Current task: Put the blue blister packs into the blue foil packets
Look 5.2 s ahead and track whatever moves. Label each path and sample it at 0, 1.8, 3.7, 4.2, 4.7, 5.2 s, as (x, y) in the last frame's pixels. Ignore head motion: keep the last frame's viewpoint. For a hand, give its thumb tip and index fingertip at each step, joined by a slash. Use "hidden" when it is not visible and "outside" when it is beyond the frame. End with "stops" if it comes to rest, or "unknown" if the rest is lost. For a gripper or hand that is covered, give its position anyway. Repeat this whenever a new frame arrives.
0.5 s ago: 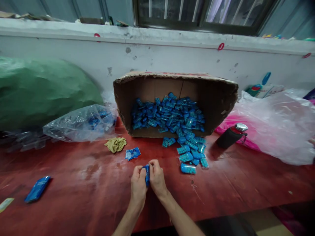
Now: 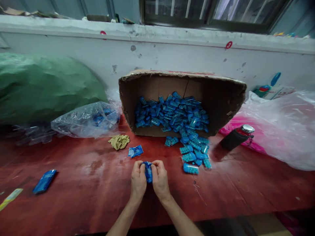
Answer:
yellow cloth: (119, 142) (119, 142) (148, 160) (132, 154) (129, 156) (129, 156)
left hand: (144, 167)/(146, 168) (134, 163)/(138, 155) (145, 166)/(147, 164) (130, 157)/(131, 155) (143, 167)/(144, 161) (170, 164)/(171, 159)
right hand: (152, 165)/(149, 165) (145, 158)/(139, 154) (155, 184)/(153, 173) (140, 196)/(141, 173) (200, 162)/(197, 164) (193, 158)/(194, 155)

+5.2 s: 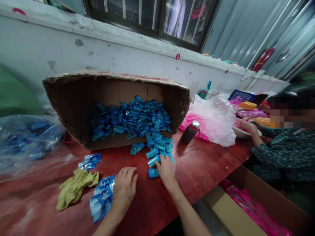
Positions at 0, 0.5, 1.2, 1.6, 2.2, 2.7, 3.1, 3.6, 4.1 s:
blue blister pack: (154, 173) (151, 172) (133, 191) (125, 195) (124, 206) (126, 203) (126, 200) (125, 201) (111, 207)
blue blister pack: (154, 161) (153, 151) (156, 174) (156, 174) (156, 174) (155, 173) (154, 179) (151, 174) (149, 169)
blue plastic cap: hidden hidden (134, 185) (125, 192) (131, 191) (141, 185) stops
left hand: (135, 177)/(136, 171) (145, 163)/(149, 158) (133, 189)/(133, 189) (125, 196)/(127, 195) (121, 194)/(126, 192) (126, 196)/(126, 190) (126, 194)/(126, 188) (125, 193)/(125, 188) (105, 200)/(110, 193)
right hand: (159, 162)/(160, 158) (153, 161)/(149, 158) (134, 185)/(132, 185) (129, 189)/(126, 196) (132, 181)/(131, 190) (160, 166)/(160, 169) (155, 163)/(153, 166) (134, 183)/(127, 182) (147, 177)/(145, 171)

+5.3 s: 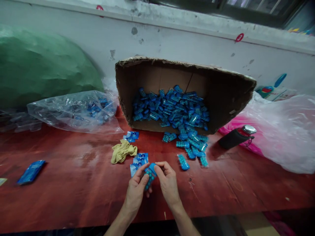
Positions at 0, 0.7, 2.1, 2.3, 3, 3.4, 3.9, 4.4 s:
blue blister pack: (149, 178) (149, 176) (147, 183) (151, 173) (161, 163) stops
blue plastic cap: (153, 168) (154, 167) (147, 176) (152, 167) hidden hidden hidden hidden
left hand: (149, 174)/(148, 164) (155, 179)/(149, 165) (150, 178)/(149, 172) (153, 173)/(153, 163) (123, 152)/(127, 147) (121, 159)/(121, 151) (138, 179)/(138, 175) (137, 176)/(137, 179)
right hand: (156, 167)/(154, 168) (156, 166)/(156, 167) (145, 196)/(149, 171) (151, 184)/(155, 163) (126, 151)/(125, 149) (145, 175)/(143, 174) (145, 179)/(141, 172) (142, 178)/(142, 186)

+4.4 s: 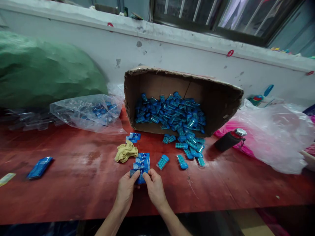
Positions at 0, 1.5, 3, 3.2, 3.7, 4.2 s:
blue blister pack: (163, 162) (160, 168) (156, 176) (153, 175) (148, 178) (150, 181)
blue foil packet: (139, 176) (143, 171) (142, 173) (145, 171) (145, 172) (147, 174)
left hand: (141, 171)/(140, 175) (142, 171)/(142, 176) (140, 168)/(141, 172) (142, 169)/(143, 171) (144, 172)/(147, 169) (148, 176)/(151, 172)
right hand: (145, 173)/(145, 181) (163, 160)/(166, 164) (156, 174)/(157, 171) (153, 176)/(154, 171) (151, 183)/(150, 165) (153, 189)/(149, 169)

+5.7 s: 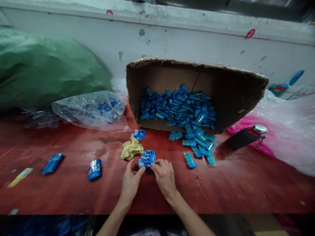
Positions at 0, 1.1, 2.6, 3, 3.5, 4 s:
blue blister pack: (190, 160) (188, 157) (162, 176) (162, 176) (162, 177) (159, 175)
blue foil packet: (146, 164) (148, 168) (146, 169) (146, 169) (150, 171) (151, 170)
right hand: (153, 168)/(149, 166) (185, 160)/(185, 156) (162, 183)/(157, 171) (161, 182)/(158, 173) (161, 182)/(157, 172) (160, 178)/(156, 168)

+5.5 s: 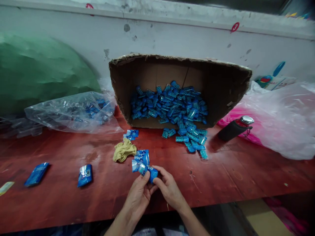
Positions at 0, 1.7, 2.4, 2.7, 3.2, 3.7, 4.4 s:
blue blister pack: (151, 173) (150, 176) (150, 176) stops
blue foil packet: (146, 171) (147, 174) (148, 174) (148, 175) (146, 175) (147, 179) (148, 178)
right hand: (155, 179)/(151, 167) (153, 177)/(152, 168) (153, 179)/(151, 170) (153, 179)/(152, 170) (152, 179)/(150, 170) (153, 182)/(152, 173) (155, 182)/(156, 173)

